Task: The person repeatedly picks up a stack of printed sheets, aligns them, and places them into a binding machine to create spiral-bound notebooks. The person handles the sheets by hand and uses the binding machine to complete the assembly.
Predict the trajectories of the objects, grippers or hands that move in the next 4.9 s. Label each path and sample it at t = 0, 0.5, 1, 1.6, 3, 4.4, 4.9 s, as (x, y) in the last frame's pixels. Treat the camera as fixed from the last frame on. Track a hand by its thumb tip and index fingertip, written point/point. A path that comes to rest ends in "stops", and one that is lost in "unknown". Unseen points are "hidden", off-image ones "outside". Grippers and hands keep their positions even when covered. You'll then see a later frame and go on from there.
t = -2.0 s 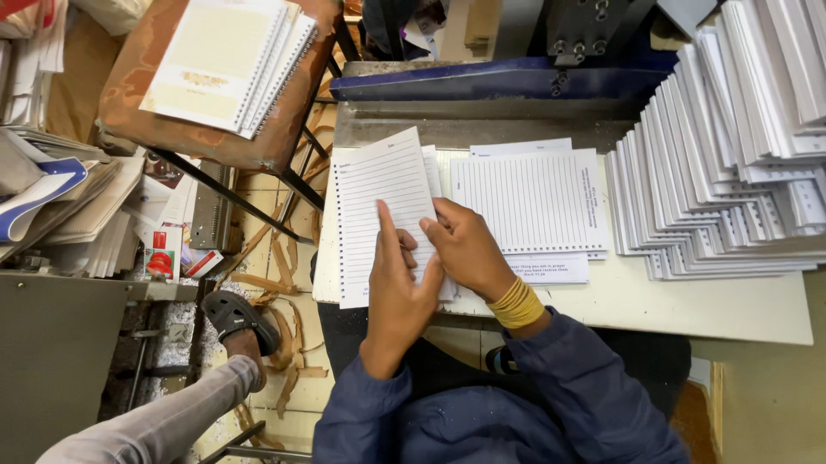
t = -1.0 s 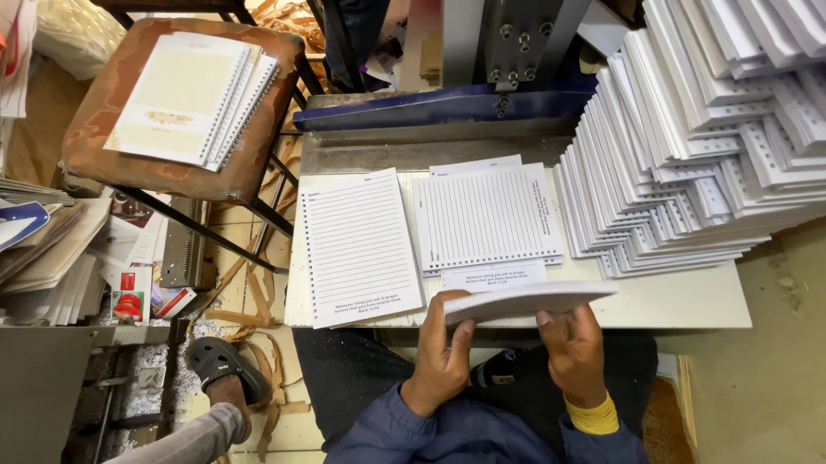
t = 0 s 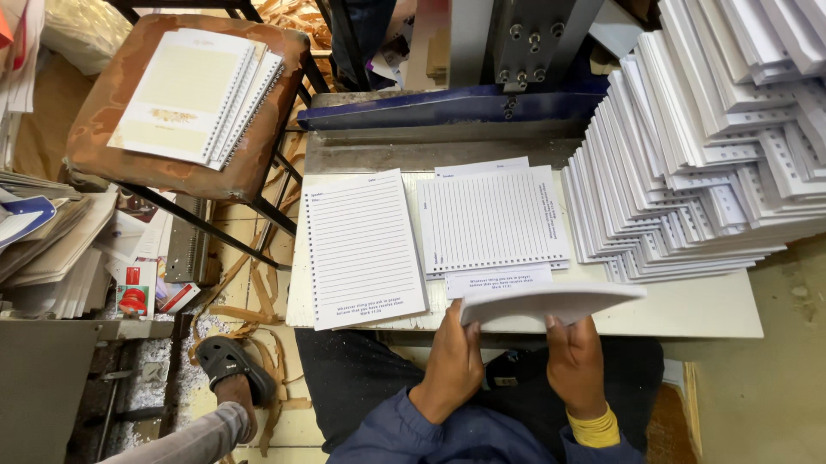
bundle of lined punched sheets: (549, 303) (495, 215) (490, 220) stops
stack of lined punched sheets: (364, 249) (364, 249) (359, 248) (356, 242) (363, 240) (354, 235) (354, 236)
left hand: (474, 324)/(474, 297) (473, 265)/(432, 225) (373, 273)/(382, 260) (396, 265)/(373, 257) (394, 264)/(364, 258) (401, 264)/(348, 223) (379, 281)/(371, 240)
right hand: (550, 319)/(551, 297) (547, 253)/(562, 224) (410, 308)/(439, 324) (409, 309)/(419, 312) stops

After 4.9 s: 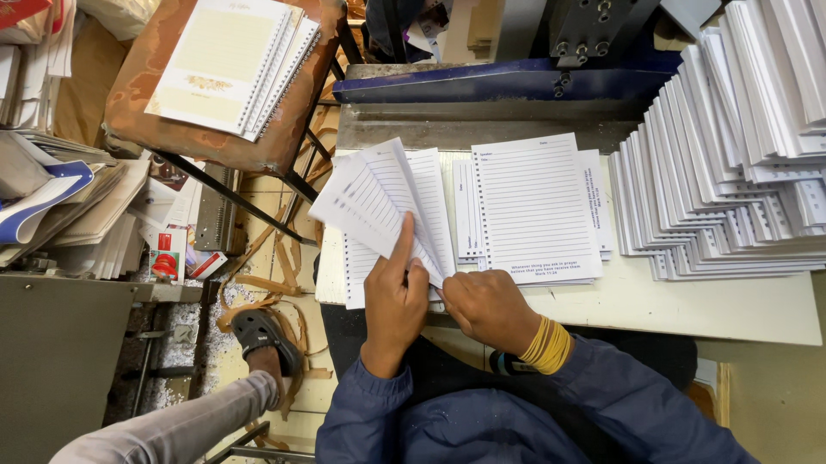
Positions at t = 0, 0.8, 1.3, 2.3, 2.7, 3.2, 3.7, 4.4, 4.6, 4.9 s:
left hand: (415, 264)/(408, 221) (444, 262)/(396, 221) (442, 260)/(393, 217) (441, 261)/(400, 222) (441, 261)/(399, 221) (436, 260)/(397, 220) (444, 260)/(399, 222) (436, 260)/(396, 222) (434, 259)/(387, 217) (439, 257)/(383, 216)

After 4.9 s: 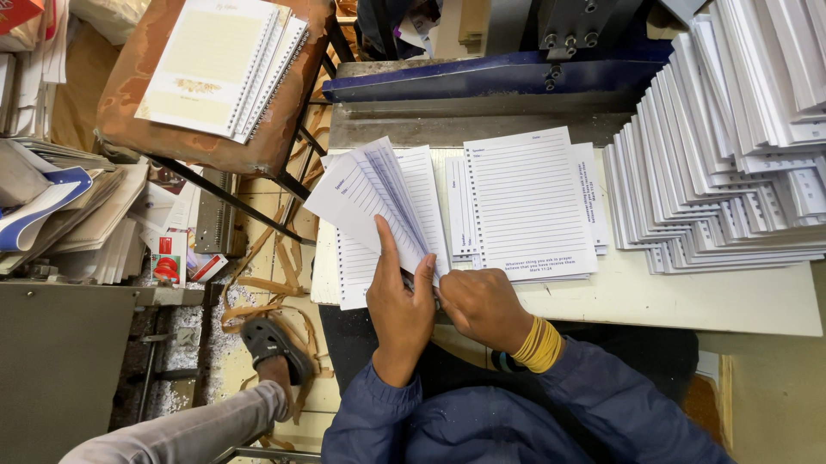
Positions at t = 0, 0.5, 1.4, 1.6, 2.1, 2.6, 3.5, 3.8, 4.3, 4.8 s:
stack of lined punched sheets: (382, 214) (383, 213) (376, 217) (375, 217) (373, 218) (375, 214) (374, 227) (376, 230) (377, 223) (383, 218)
left hand: (431, 256)/(374, 216) (432, 256)/(372, 215) (434, 256)/(390, 223) (428, 255)/(389, 224) (424, 256)/(387, 220) (417, 256)/(382, 219) (388, 263)/(346, 220) (391, 264)/(387, 221) (393, 262)/(392, 225) (430, 256)/(380, 218)
right hand: (434, 292)/(445, 297) (438, 290)/(446, 297) (437, 294)/(448, 298) (437, 293)/(444, 295) (434, 306)/(446, 261) (433, 307)/(428, 267) (423, 320)/(421, 278) (458, 292)/(470, 306) (435, 290)/(455, 302) (434, 295)/(450, 297)

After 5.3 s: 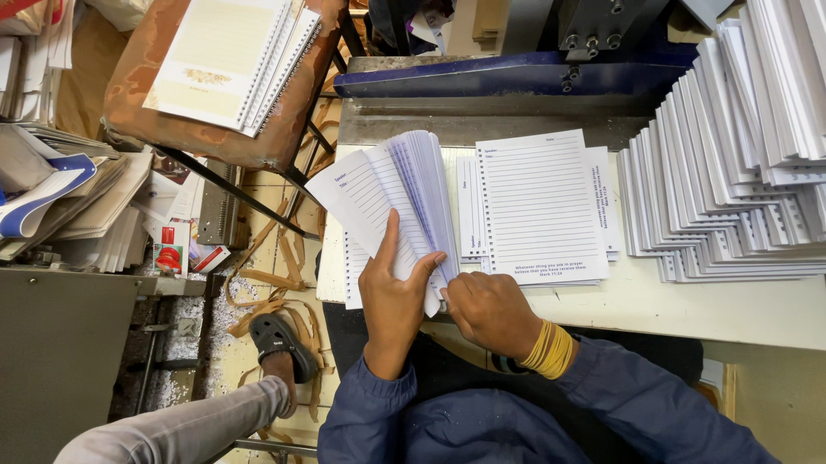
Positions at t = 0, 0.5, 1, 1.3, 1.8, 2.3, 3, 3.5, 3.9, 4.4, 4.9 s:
left hand: (443, 257)/(390, 217) (445, 255)/(392, 215) (441, 254)/(390, 213) (431, 254)/(376, 210) (426, 245)/(412, 215) (453, 246)/(398, 212) (438, 249)/(386, 212) (441, 248)/(388, 208) (451, 249)/(401, 213) (448, 252)/(397, 218) (434, 254)/(389, 215)

